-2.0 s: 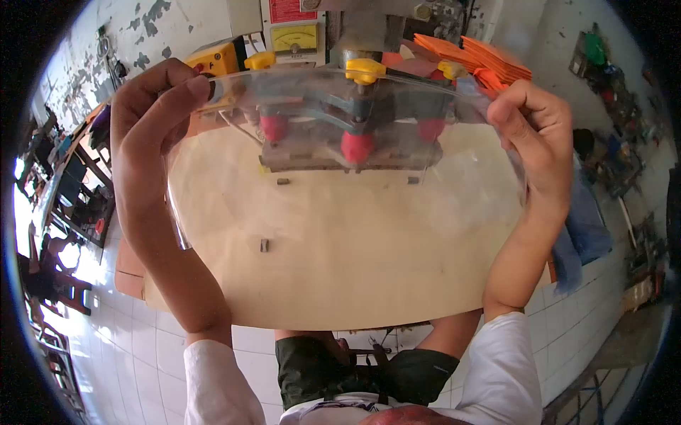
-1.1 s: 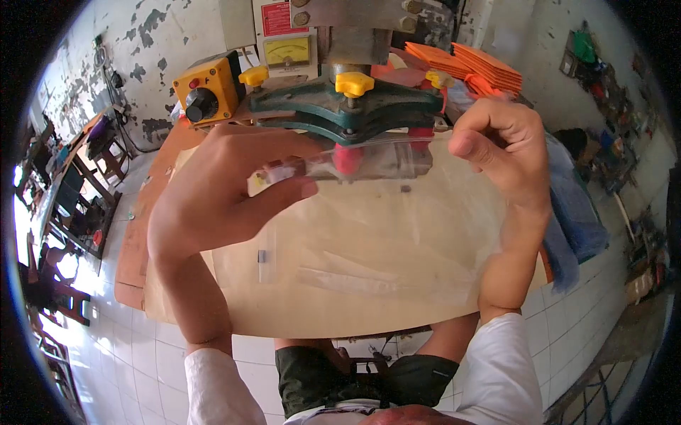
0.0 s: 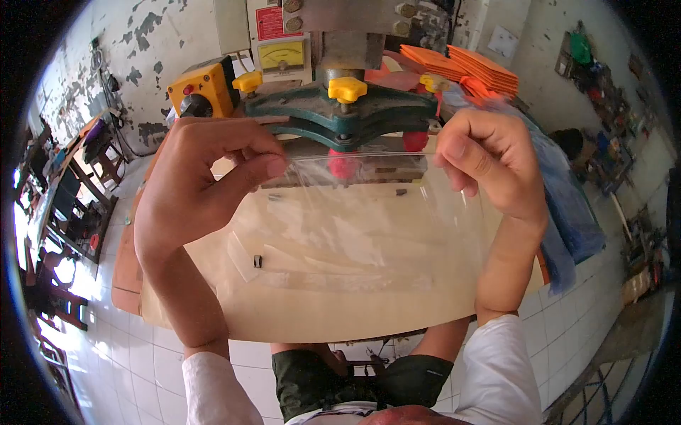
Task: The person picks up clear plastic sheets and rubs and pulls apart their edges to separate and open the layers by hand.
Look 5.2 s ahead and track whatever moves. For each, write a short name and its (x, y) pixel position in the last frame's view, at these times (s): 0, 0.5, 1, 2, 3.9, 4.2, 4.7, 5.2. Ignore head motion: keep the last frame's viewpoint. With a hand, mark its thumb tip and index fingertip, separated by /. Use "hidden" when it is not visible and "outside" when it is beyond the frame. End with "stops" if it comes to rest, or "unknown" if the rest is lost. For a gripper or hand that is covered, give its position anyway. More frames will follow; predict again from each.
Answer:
clear plastic sheet: (356, 223) (362, 224) (365, 225) (382, 242) (386, 235) (381, 235) (370, 227) (369, 234)
right hand: (446, 145)/(441, 163) (455, 165)/(440, 173) (460, 164)/(449, 170) (457, 203)/(444, 193) (470, 153)/(440, 144) (474, 153)/(446, 135) (444, 150)/(434, 134) (427, 165)/(424, 150)

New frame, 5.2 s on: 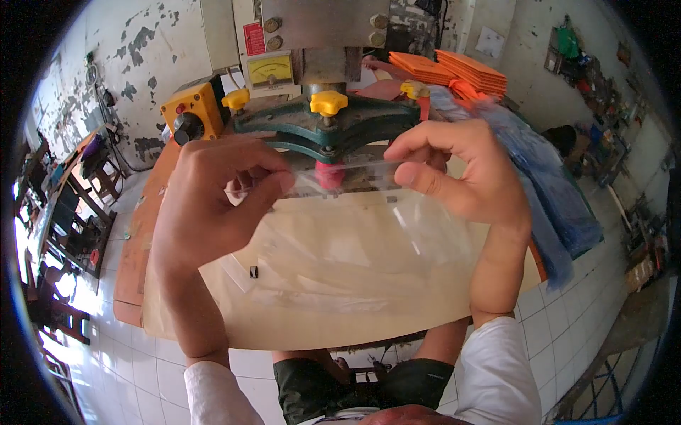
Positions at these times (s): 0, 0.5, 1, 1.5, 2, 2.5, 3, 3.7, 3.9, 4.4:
clear plastic sheet: (349, 239) (356, 280) (359, 278) (350, 264) (357, 272) (355, 275) (351, 269) (356, 258) (343, 254) (344, 252)
left hand: (279, 175)/(275, 172) (302, 217)/(297, 216) (316, 214)/(303, 214) (302, 209)/(293, 208) (320, 214)/(310, 212) unknown
right hand: (402, 170)/(400, 157) (389, 199)/(382, 209) (389, 193)/(385, 207) (397, 179)/(399, 193) (380, 204)/(384, 204) (376, 211)/(380, 205) (375, 206)/(380, 198) (390, 192)/(391, 186) (392, 185)/(392, 177) (402, 176)/(401, 176)

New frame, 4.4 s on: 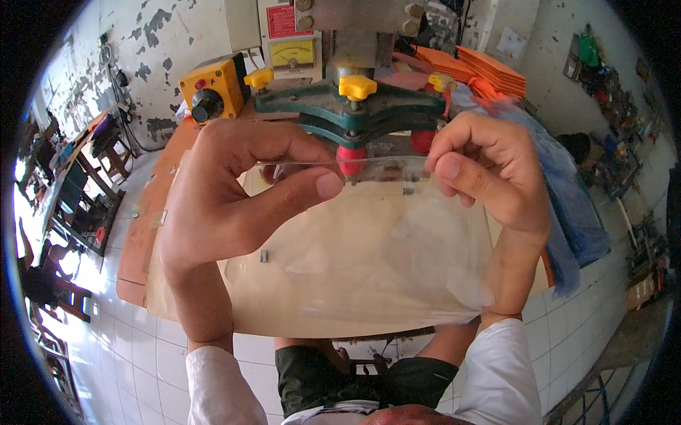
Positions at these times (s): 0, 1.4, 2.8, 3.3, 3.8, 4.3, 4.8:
clear plastic sheet: (375, 239) (373, 242) (358, 222) (355, 235) (360, 242) (357, 239) (354, 250)
left hand: (334, 185)/(328, 174) (335, 182)/(327, 174) (295, 161)/(287, 158) (322, 178)/(315, 172) (326, 184)/(320, 175) (313, 168)/(310, 167) (323, 178)/(315, 176)
right hand: (439, 166)/(434, 166) (442, 188)/(402, 154) (456, 146)/(444, 133) (422, 166)/(395, 145) (450, 165)/(406, 154) (450, 167)/(406, 146) (423, 206)/(388, 167)

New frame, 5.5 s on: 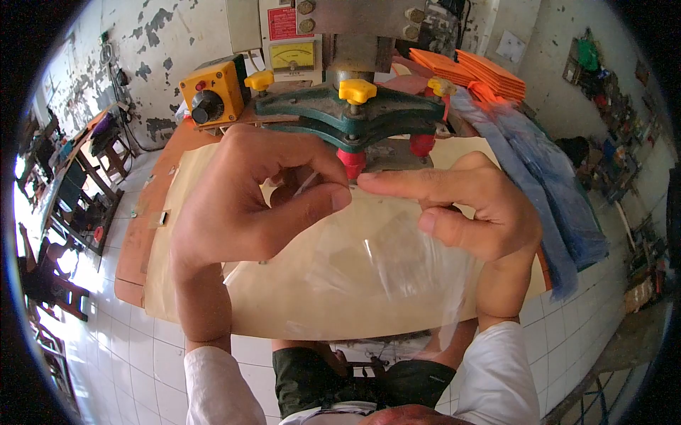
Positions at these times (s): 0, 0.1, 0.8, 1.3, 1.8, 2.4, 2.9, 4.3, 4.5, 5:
clear plastic sheet: (353, 261) (353, 262) (349, 269) (344, 270) (327, 250) (294, 233) (269, 210) (386, 409) outside outside
left hand: (337, 194)/(331, 193) (336, 191)/(329, 190) (345, 196)/(335, 191) (338, 194)/(330, 189) (275, 166)/(264, 170) (161, 133)/(161, 142) (137, 129)/(142, 136) (148, 265)/(122, 254) (270, 395)/(262, 391) (309, 354)/(321, 326)
right hand: (438, 228)/(379, 184) (439, 226)/(379, 182) (432, 231)/(363, 189) (424, 230)/(358, 187) (418, 196)/(386, 169) (420, 178)/(404, 142) (424, 151)/(416, 132) (581, 318)/(564, 290) (563, 406)/(554, 363) unknown

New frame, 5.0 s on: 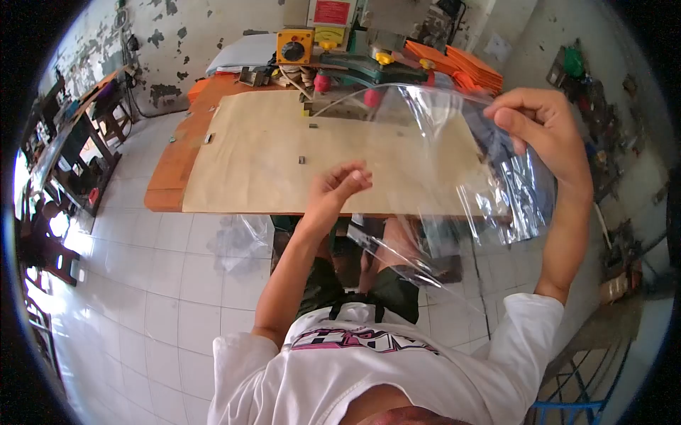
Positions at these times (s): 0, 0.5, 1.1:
clear plastic sheet: (426, 181) (395, 169) (390, 176)
left hand: (356, 173)/(360, 165) (320, 187)/(318, 181) (302, 164)/(311, 168)
right hand: (496, 116)/(488, 115) (501, 128)/(497, 132) (420, 147)/(422, 150)

